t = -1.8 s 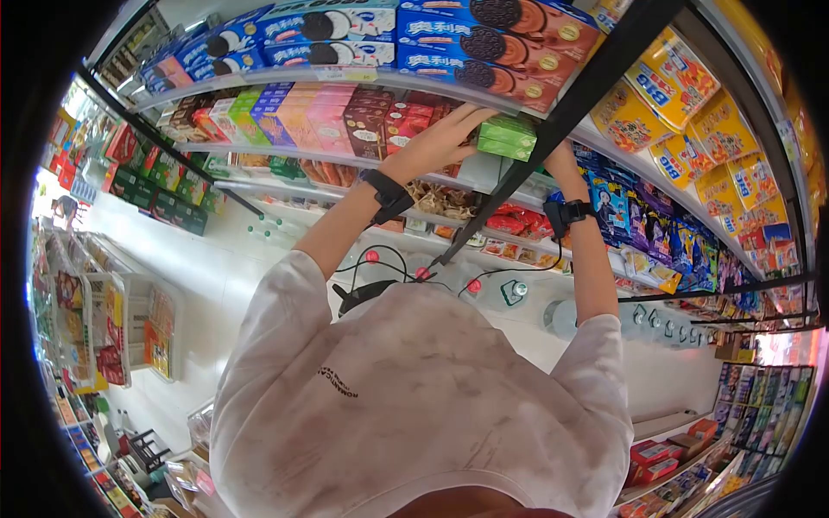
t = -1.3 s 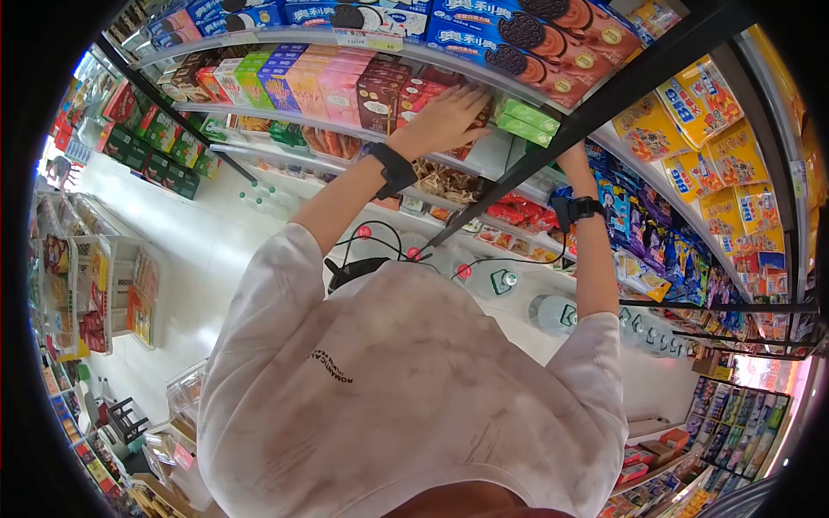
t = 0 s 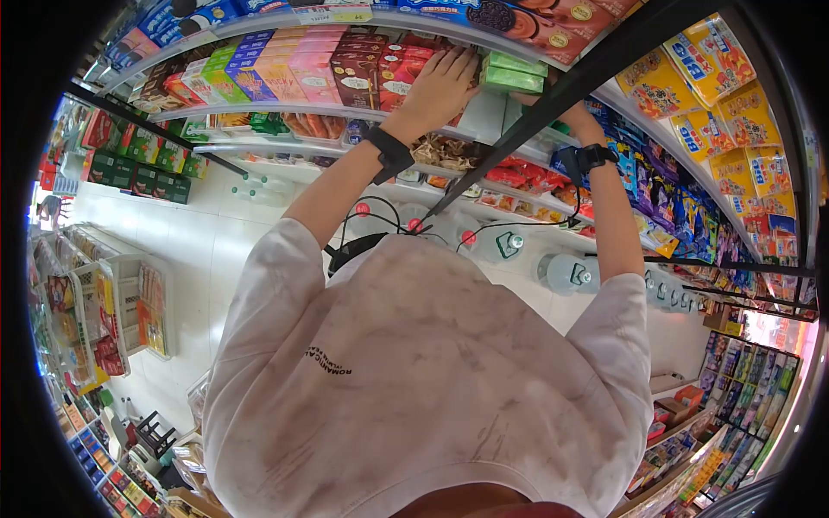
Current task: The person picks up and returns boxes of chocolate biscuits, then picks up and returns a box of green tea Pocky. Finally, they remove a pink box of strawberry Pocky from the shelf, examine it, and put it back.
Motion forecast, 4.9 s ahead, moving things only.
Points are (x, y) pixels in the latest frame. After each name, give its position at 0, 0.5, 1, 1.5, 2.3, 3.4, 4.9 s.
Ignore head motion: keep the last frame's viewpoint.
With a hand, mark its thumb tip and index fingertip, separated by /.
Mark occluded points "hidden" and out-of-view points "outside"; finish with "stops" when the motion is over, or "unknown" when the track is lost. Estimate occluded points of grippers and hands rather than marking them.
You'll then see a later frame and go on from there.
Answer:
bunch of green tea Pocky boxes: (514, 74) (512, 74) (510, 77) (506, 81) (503, 88) (497, 100) (496, 101)
left hand: (477, 88)/(476, 57) (480, 91)/(476, 57) (478, 89)/(476, 55) (479, 93)/(478, 56) (473, 98)/(477, 57) (474, 96)/(479, 56) (469, 103)/(480, 58)
right hand: (513, 97)/(522, 66) (512, 99)/(533, 67) (513, 100)/(528, 71) (514, 103)/(529, 80) (507, 113)/(518, 72) stops

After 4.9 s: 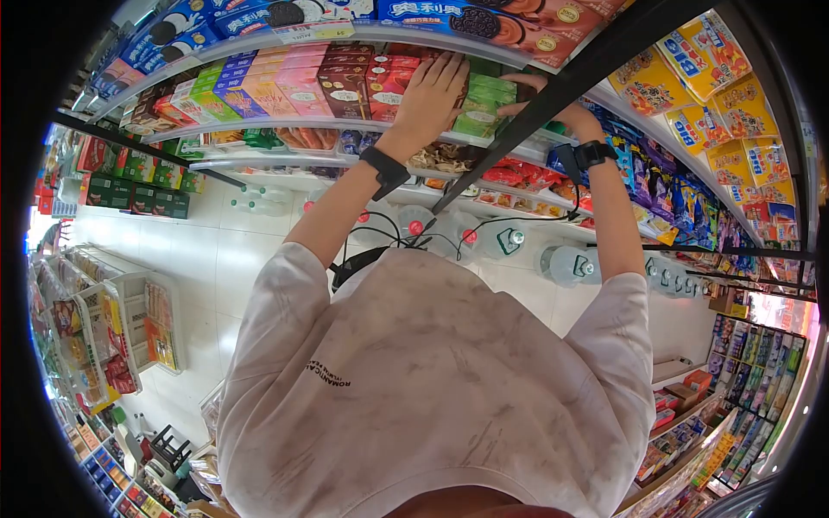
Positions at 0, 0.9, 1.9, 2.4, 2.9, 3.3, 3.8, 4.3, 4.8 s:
right hand: (503, 114)/(502, 80) (501, 113)/(499, 82) (502, 114)/(502, 85) (503, 114)/(503, 85) (503, 115)/(502, 86) (499, 107)/(500, 87) (501, 97)/(508, 83) (502, 96)/(508, 85) (509, 80)/(512, 73)

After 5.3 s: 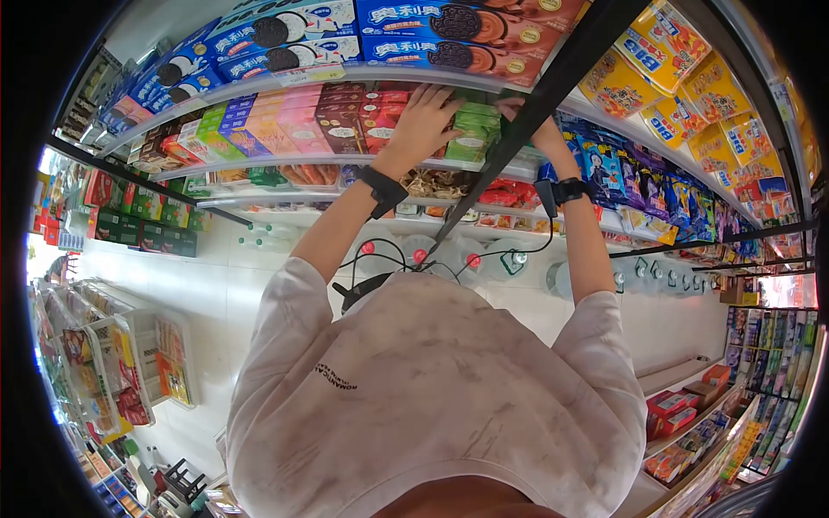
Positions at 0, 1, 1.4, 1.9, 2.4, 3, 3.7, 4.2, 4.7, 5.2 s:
left hand: (460, 130)/(463, 98) (459, 130)/(461, 104) (460, 131)/(460, 107) (463, 130)/(464, 111) (463, 130)/(466, 112) (463, 131)/(466, 113) (465, 133)/(465, 108) (454, 144)/(458, 123) stops
right hand: (500, 109)/(497, 104) (503, 114)/(499, 105) (509, 117)/(501, 107) (506, 121)/(500, 107) (502, 119)/(499, 107) (502, 120)/(499, 107) (517, 118)/(508, 104) (525, 117)/(510, 113) (501, 111)/(499, 103) (497, 114)/(497, 109)

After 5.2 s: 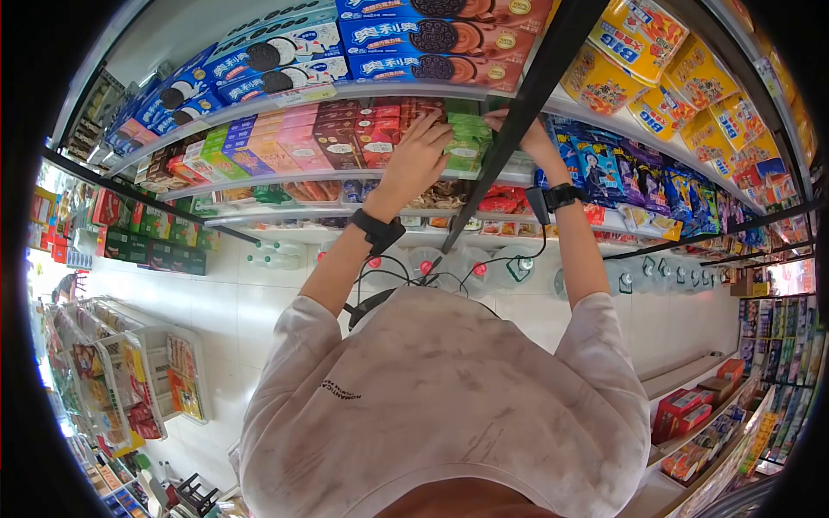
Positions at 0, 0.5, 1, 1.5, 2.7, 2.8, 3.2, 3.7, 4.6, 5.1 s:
left hand: (446, 154)/(452, 134) (448, 153)/(453, 133) (446, 150)/(452, 133) (447, 147)/(455, 127) (415, 158)/(415, 137) (377, 175)/(375, 161) (338, 233)/(334, 231) (362, 215)/(342, 184) (360, 199)/(341, 170) (365, 196)/(354, 172)
right hand: (487, 121)/(488, 117) (487, 122)/(487, 117) (488, 124)/(487, 116) (488, 126)/(487, 117) (543, 144)/(537, 138) (552, 170)/(543, 166) (515, 213)/(506, 210) (391, 225)/(394, 208) (392, 223)/(399, 211) (407, 203)/(420, 187)

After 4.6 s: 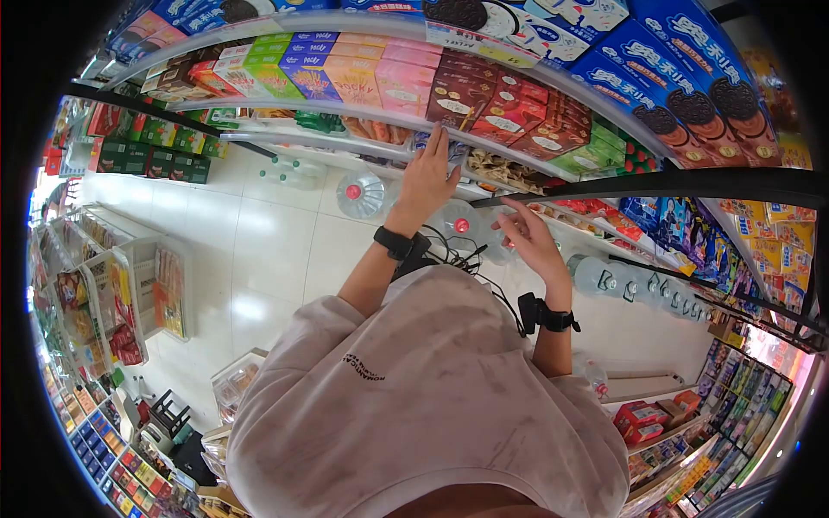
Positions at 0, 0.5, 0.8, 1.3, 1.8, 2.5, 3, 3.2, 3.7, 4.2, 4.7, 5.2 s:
left hand: (456, 170)/(442, 129) (464, 170)/(457, 137) (468, 166)/(461, 135) (468, 169)/(462, 141) (445, 185)/(443, 165) (450, 219)/(447, 202) (493, 280)/(487, 262) (494, 309)/(490, 293) (475, 310)/(472, 292) (433, 299)/(430, 280) (432, 291)/(430, 275) (512, 312)/(511, 295)
right hand: (499, 220)/(501, 202) (516, 200)/(528, 181) (523, 184)/(541, 165) (516, 178)/(529, 158) (528, 177)/(544, 165) (549, 251)/(548, 221) (692, 505)/(700, 510) (685, 509)/(690, 516) outside outside outside outside

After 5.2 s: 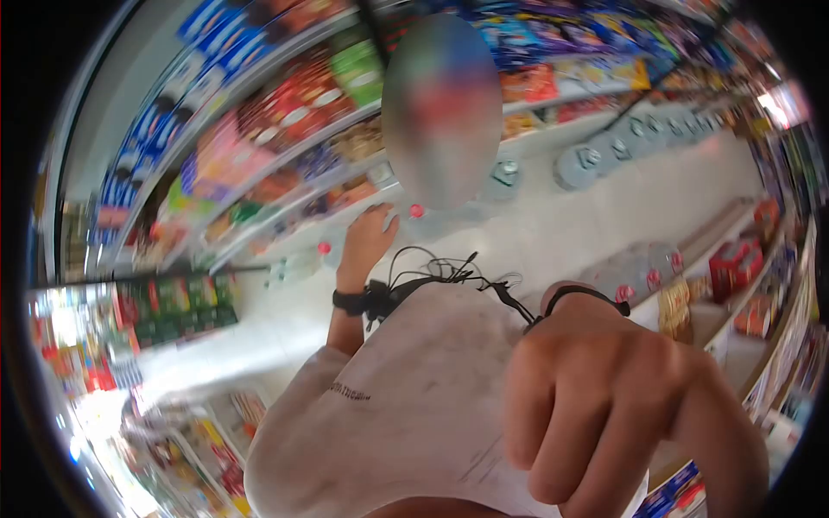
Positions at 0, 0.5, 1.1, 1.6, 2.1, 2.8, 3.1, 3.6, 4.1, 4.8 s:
pink strawberry Pocky box: hidden hidden (350, 514) (350, 514) (350, 514) (350, 514) (349, 511) (344, 513) (283, 495) (195, 248)
left hand: (396, 219)/(391, 207) (580, 198)/(578, 187) (654, 255)/(654, 253) (613, 345)/(616, 348) (459, 463)/(464, 463) (336, 502)/(329, 515) (348, 496)/(342, 510) (341, 512)/outside (284, 493)/(280, 502) (210, 288)/(202, 269)

